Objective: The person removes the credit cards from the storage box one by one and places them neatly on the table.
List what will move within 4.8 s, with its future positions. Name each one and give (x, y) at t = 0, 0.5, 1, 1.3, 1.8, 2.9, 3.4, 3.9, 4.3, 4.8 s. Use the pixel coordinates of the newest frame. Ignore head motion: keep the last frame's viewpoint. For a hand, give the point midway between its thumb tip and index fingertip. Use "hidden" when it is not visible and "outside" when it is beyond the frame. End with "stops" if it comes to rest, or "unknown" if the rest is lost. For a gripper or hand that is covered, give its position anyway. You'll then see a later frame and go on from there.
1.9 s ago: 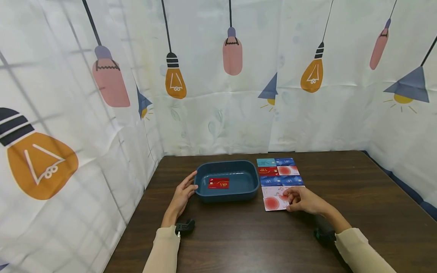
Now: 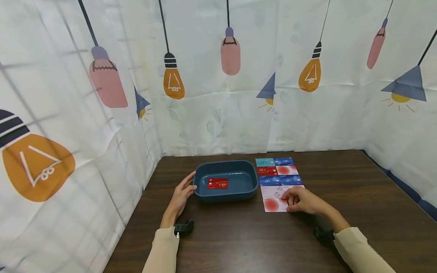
right hand: (280, 207) (279, 207) (280, 206) (278, 199) (246, 185) (214, 181) (216, 185) stops

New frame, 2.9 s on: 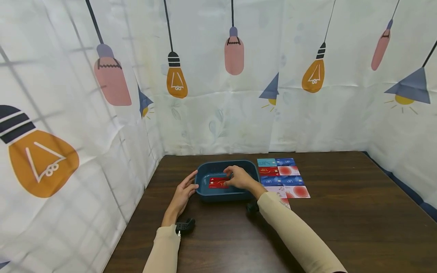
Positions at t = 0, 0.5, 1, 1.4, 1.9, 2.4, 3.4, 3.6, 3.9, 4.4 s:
red VIP card: (219, 183) (219, 183) (219, 184) (219, 184) (221, 183) (220, 181) (220, 172) (222, 171) (225, 170) (232, 170)
right hand: (216, 180) (218, 185) (219, 186) (219, 187) (220, 186) (220, 182) (219, 171) (221, 170) (226, 169) (233, 169)

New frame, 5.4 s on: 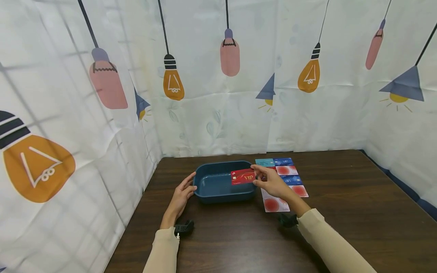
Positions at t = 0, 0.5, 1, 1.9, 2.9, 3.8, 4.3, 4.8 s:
red VIP card: (243, 177) (252, 179) (258, 181) (272, 185) (293, 195) (301, 203) stops
right hand: (246, 175) (254, 178) (261, 180) (276, 185) (299, 193) (306, 201) (306, 204) (305, 205)

